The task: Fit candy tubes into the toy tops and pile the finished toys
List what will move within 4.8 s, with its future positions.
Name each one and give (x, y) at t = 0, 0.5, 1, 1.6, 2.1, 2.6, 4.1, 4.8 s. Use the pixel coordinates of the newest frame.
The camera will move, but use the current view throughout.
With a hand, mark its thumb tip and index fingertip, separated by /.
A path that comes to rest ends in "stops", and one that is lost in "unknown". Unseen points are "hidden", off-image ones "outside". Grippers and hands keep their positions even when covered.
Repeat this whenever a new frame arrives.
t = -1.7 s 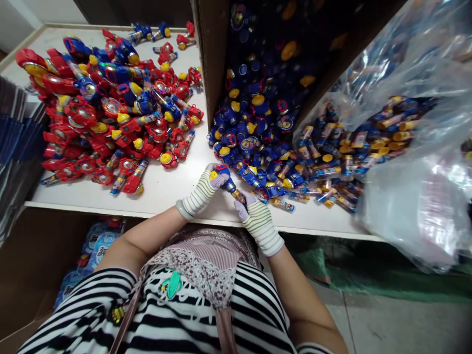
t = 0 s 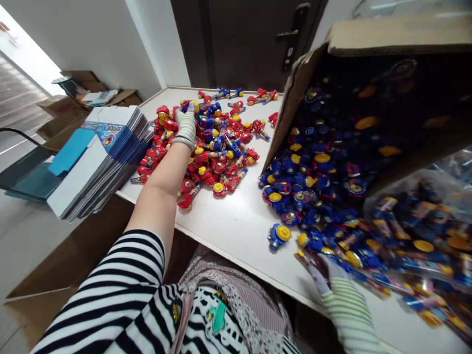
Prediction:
blue toy top with yellow knob: (279, 236) (280, 234) (263, 221) (265, 220) (202, 104) hidden hidden hidden
candy tube with yellow cap: (307, 263) (292, 257) (277, 248) (274, 245) hidden hidden hidden hidden
blue toy top with yellow knob: (277, 200) (277, 200) (277, 200) (277, 200) (277, 200) (281, 210) (264, 224) (262, 229)
candy tube with yellow cap: hidden hidden hidden hidden hidden (349, 281) (272, 252) (279, 261)
right hand: (313, 265)/(314, 253) (298, 266)/(298, 257) (276, 254)/(276, 245) (271, 247)/(270, 250) (307, 254)/(303, 238) (340, 279)/(338, 271) (264, 251)/(263, 249) (275, 250)/(266, 259)

